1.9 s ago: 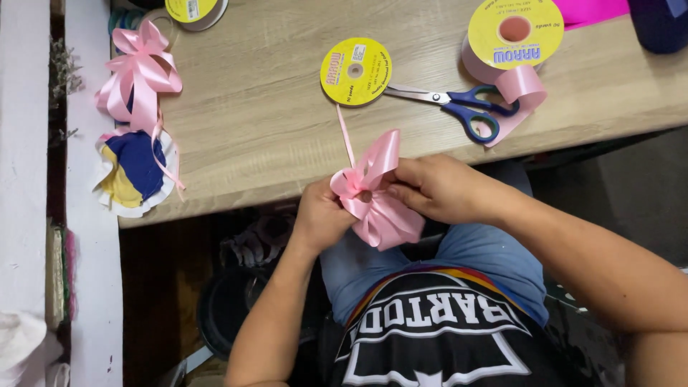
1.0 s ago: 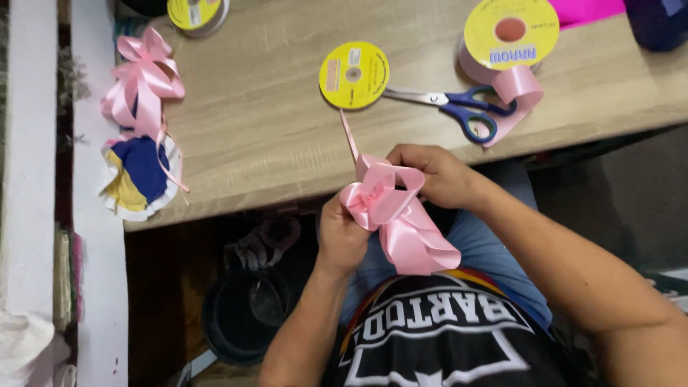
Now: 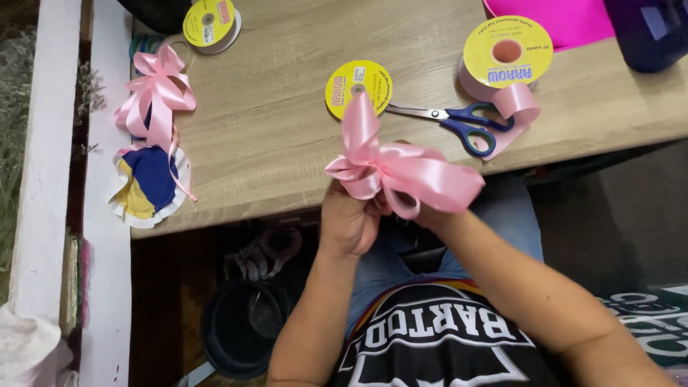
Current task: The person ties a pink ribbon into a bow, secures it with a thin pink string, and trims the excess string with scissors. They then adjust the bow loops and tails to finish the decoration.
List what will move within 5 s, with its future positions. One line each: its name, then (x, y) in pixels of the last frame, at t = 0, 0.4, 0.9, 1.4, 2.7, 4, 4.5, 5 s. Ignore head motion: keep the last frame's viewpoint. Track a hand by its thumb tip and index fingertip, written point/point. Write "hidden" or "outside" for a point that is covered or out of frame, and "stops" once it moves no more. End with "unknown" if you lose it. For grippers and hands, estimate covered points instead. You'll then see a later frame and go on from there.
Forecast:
pink ribbon bow: (389, 170) (382, 174) (361, 155) (369, 150) (365, 136) (353, 132) (361, 143) (380, 146)
thin pink string: (361, 178) (368, 206) (363, 194) (373, 194) (375, 191) (366, 131) (361, 137) (366, 137)
left hand: (380, 174)/(371, 170) (374, 161)/(356, 155) (367, 154)/(353, 148) (375, 157)/(358, 146) (358, 153)/(366, 161) (369, 147)/(365, 139) (359, 141)/(355, 132) (369, 144)/(369, 144)
right hand: (377, 176)/(372, 174) (365, 169)/(362, 163) (368, 189)/(359, 184) (385, 179)/(374, 169) (392, 141)/(385, 140) (366, 127)/(361, 117) (363, 128)/(361, 119) (405, 99)/(401, 62)

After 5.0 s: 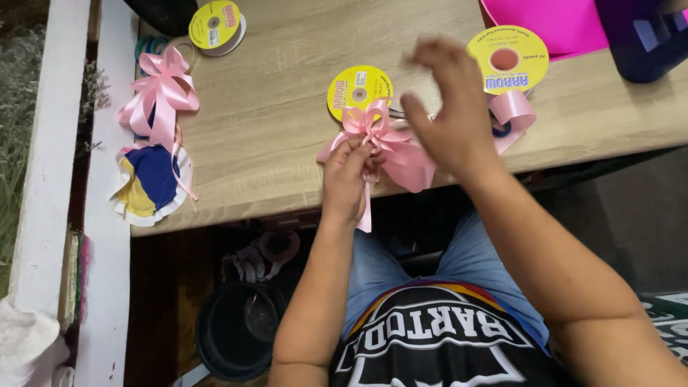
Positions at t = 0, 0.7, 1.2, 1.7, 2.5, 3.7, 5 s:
pink ribbon bow: (382, 148) (375, 172) (363, 176) (355, 167) (350, 165) (352, 167) (368, 176)
thin pink string: (368, 140) (426, 252) (375, 130) (368, 131) (355, 150) (356, 153) (363, 132)
left hand: (370, 146)/(371, 146) (359, 131)/(359, 129) (372, 121)/(369, 117) (356, 110)/(352, 110) (344, 81)/(334, 93) (343, 67)/(344, 93) (355, 129)/(366, 152)
right hand: (407, 103)/(404, 66) (414, 211)/(409, 200) (379, 138)/(380, 131) (382, 135)/(379, 131) (379, 181)/(365, 166) (381, 183)/(363, 166) (369, 131)/(360, 128)

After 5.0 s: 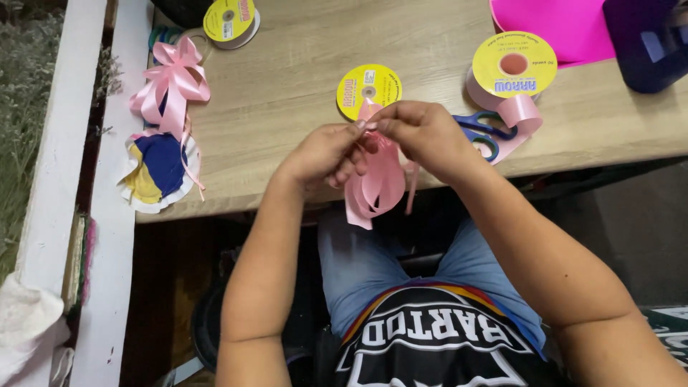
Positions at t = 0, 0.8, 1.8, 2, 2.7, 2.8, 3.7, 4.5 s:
pink ribbon bow: (374, 170) (253, 34) (108, 43) (106, 47) (102, 46) (97, 44) (90, 58) (371, 183)
blue-handled scissors: (475, 131) (475, 131) (457, 124) (441, 124) (373, 158) (370, 156) (360, 158) (400, 144)
thin pink string: (371, 127) (368, 108) (217, 120) (232, 130) (239, 132) (237, 133) (230, 167) (343, 256)
left hand: (363, 123)/(373, 147) (223, 48)/(239, 44) (61, 53)/(88, 51) (61, 64)/(95, 82) (52, 78)/(90, 100) (54, 77)/(87, 99) (67, 93)/(109, 127) (363, 160)/(371, 163)
right hand: (377, 125)/(369, 122) (424, 119)/(412, 109) (486, 144)/(488, 133) (467, 145)/(468, 144) (385, 164)/(395, 183) (379, 164)/(390, 180) (382, 164)/(389, 176) (414, 143)/(398, 98)

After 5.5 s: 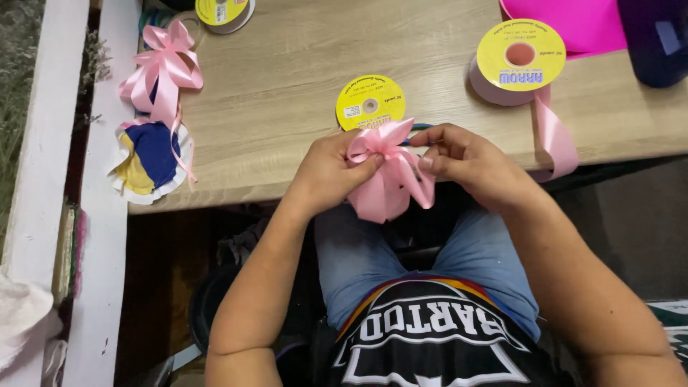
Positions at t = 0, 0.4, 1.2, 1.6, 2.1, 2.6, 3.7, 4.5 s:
pink ribbon bow: (387, 168) (390, 198) (391, 176) (383, 181) (354, 159) (330, 92) (291, 102) (277, 110)
blue-handled scissors: (415, 131) (415, 131) (415, 131) (415, 131) (415, 131) (415, 131) (376, 166) (333, 139)
thin pink string: hidden hidden hidden hidden (340, 229) hidden (198, 145) (198, 145)
left hand: (378, 165)/(374, 158) (389, 176)/(393, 171) (366, 161)/(363, 166) (370, 174)/(376, 167) (340, 147)/(338, 132) (314, 61)/(302, 31) (291, 172)/(276, 165) (262, 173)/(258, 167)
right hand: (422, 162)/(413, 140) (446, 147)/(420, 122) (420, 190)/(419, 174) (429, 186)/(426, 172) (428, 188)/(425, 184) (337, 171)/(338, 156) (413, 180)/(431, 168) (382, 144)/(365, 102)

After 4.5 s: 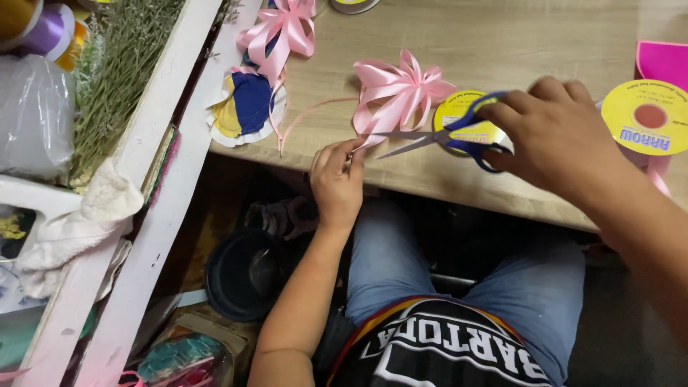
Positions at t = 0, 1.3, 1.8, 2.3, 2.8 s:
pink ribbon bow: (400, 95) (400, 94) (408, 90) (417, 82) (312, 2)
blue-handled scissors: (451, 138) (479, 100) (527, 131) (531, 135) (531, 135)
thin pink string: (314, 106) (314, 106) (314, 106) (320, 104) (345, 65)
left hand: (359, 150)/(359, 142) (352, 179)/(348, 178) (387, 115)/(390, 100) (416, 80)/(415, 78) outside
right hand: (486, 158)/(484, 113) (501, 121)/(502, 96) (542, 156)/(562, 152) (589, 206)/(593, 203) (634, 224)/(634, 207)

